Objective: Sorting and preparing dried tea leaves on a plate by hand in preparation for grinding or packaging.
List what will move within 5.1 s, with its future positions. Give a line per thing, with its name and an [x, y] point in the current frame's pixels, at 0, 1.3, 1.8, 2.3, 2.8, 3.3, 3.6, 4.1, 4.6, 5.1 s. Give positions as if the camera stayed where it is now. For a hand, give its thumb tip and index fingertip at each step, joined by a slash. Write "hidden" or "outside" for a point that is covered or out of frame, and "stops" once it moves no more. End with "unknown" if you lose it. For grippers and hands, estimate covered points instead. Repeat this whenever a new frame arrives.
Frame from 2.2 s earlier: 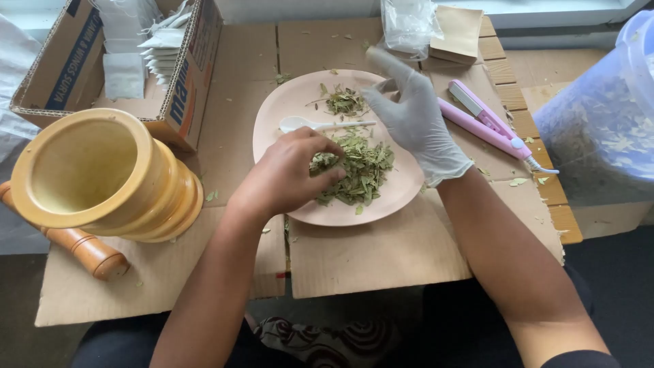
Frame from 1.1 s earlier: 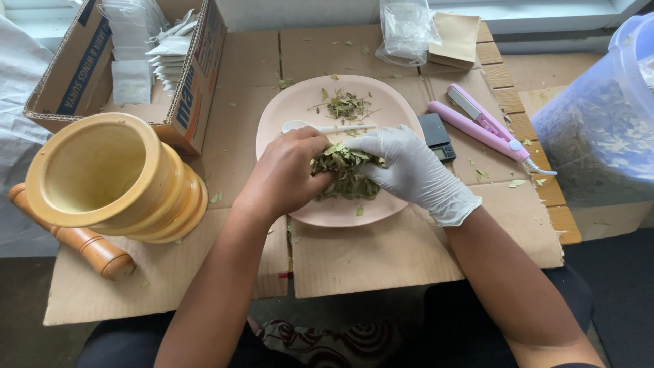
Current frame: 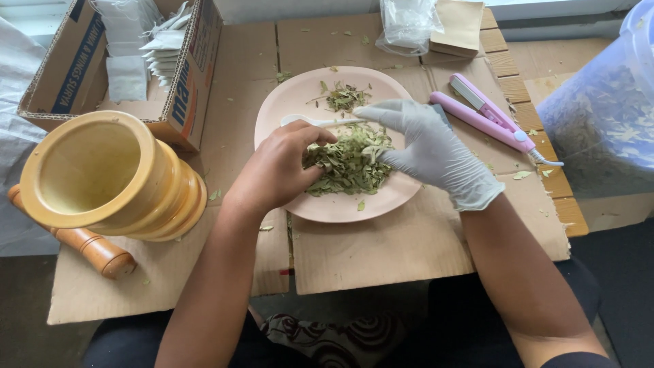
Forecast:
left hand: [317, 170]/[332, 140] [353, 160]/[359, 156] [347, 150]/[344, 145] [322, 145]/[323, 135] [314, 181]/[313, 152] [326, 164]/[325, 154] [320, 146]/[310, 143] [342, 234]/[339, 138] [324, 179]/[325, 130] [323, 174]/[331, 156]
right hand: [378, 154]/[355, 114] [369, 167]/[371, 162] [358, 158]/[356, 151] [351, 98]/[343, 94] [384, 143]/[365, 125] [354, 170]/[352, 154] [352, 146]/[342, 133] [367, 148]/[350, 126] [365, 153]/[347, 131] [354, 168]/[345, 157]

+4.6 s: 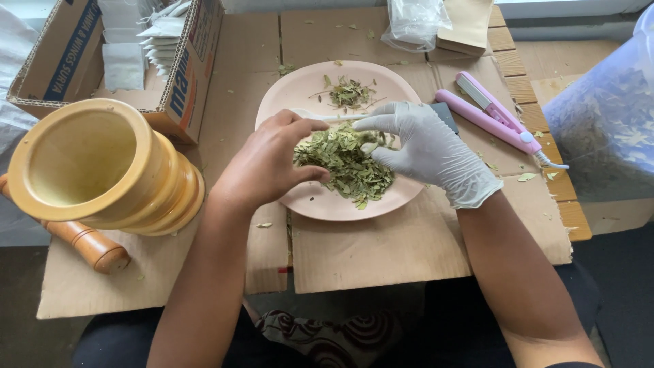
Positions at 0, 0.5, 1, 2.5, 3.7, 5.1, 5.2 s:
left hand: [324, 177]/[326, 126] [323, 171]/[331, 152] [325, 157]/[332, 139] [332, 158]/[335, 129] [334, 134]/[336, 133] [320, 145]/[323, 145] [312, 147]/[315, 147]
right hand: [366, 151]/[349, 127] [355, 166]/[346, 154] [359, 161]/[349, 142] [347, 144]/[344, 134] [350, 145]/[346, 121] [363, 143]/[350, 129] [369, 140]/[356, 126]

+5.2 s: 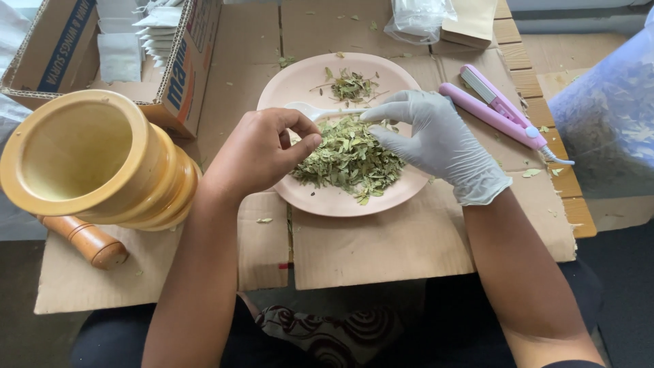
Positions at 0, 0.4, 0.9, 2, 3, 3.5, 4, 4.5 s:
left hand: [313, 139]/[316, 140] [331, 147]/[335, 144] [337, 133]/[345, 130] [319, 190]/[314, 131] [331, 178]/[333, 141] [324, 173]/[329, 148] [324, 165]/[328, 146] [323, 163]/[329, 144]
right hand: [371, 133]/[359, 118] [345, 145]/[334, 127] [351, 132]/[345, 119] [381, 179]/[359, 124] [355, 165]/[349, 155] [357, 156]/[351, 152] [364, 179]/[359, 172] [361, 162]/[360, 157]

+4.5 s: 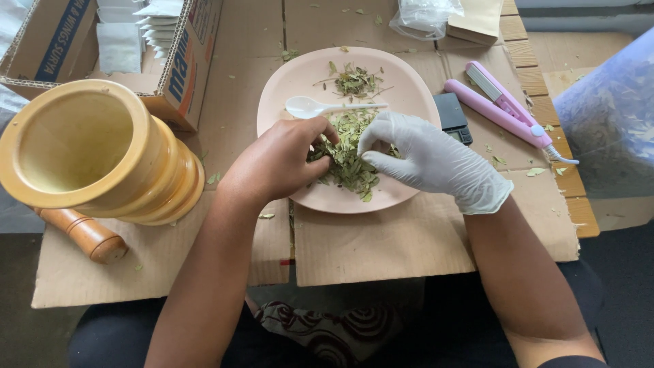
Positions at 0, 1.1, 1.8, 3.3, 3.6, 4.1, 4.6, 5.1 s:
left hand: [327, 160]/[333, 141] [349, 152]/[344, 150] [319, 174]/[323, 137] [332, 135]/[339, 125] [333, 143]/[340, 118] [325, 143]/[335, 128] [332, 135]/[342, 126] [347, 140]/[354, 120]
right hand: [365, 160]/[364, 155] [352, 140]/[350, 135] [384, 149]/[368, 136] [379, 125]/[368, 117] [365, 171]/[365, 163] [360, 166]/[363, 161] [370, 147]/[368, 141] [372, 147]/[368, 142]

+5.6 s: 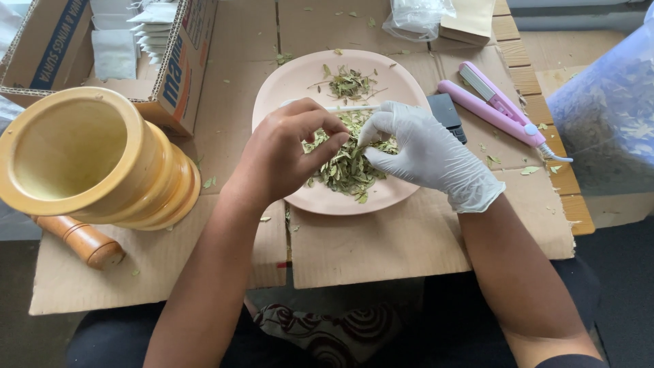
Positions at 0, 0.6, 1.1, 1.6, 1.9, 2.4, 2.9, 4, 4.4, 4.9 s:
left hand: [342, 139]/[343, 134] [332, 136]/[334, 121] [306, 175]/[310, 142] [326, 163]/[333, 128] [323, 154]/[326, 126] [315, 135]/[329, 122] [350, 143]/[350, 132] [342, 135]/[339, 138] [343, 135]/[340, 138] [329, 146]/[332, 121]
right hand: [366, 156]/[364, 146] [367, 102]/[375, 64] [398, 161]/[388, 158] [379, 159]/[369, 140] [380, 155]/[375, 142] [379, 151]/[375, 146] [360, 132]/[358, 125] [352, 139]/[349, 133] [351, 140]/[348, 133] [387, 117]/[381, 95]

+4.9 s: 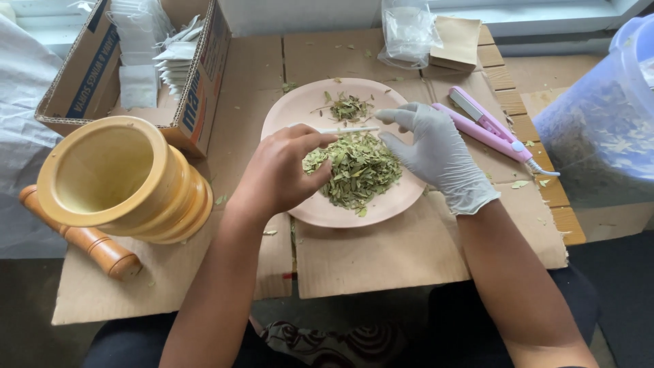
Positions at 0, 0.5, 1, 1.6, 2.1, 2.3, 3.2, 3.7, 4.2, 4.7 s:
large heap of dried green tea leaves: [356, 169] [349, 168] [352, 166] [352, 169] [349, 167] [344, 171] [351, 166] [345, 167] stops
left hand: [330, 164]/[333, 142] [305, 182]/[310, 151] [348, 192]/[342, 145] [349, 186]/[350, 161] [324, 165]/[333, 138] [322, 169]/[333, 146] [331, 152]/[334, 145] [319, 203]/[314, 134] [334, 189]/[331, 162] [316, 164]/[314, 149]
right hand: [384, 137]/[377, 118] [393, 176]/[382, 159] [391, 194]/[379, 181] [377, 189]/[375, 182] [376, 158]/[369, 141] [363, 183]/[344, 152] [370, 133]/[366, 122] [371, 177]/[356, 133] [354, 183]/[341, 156] [366, 149]/[350, 133]

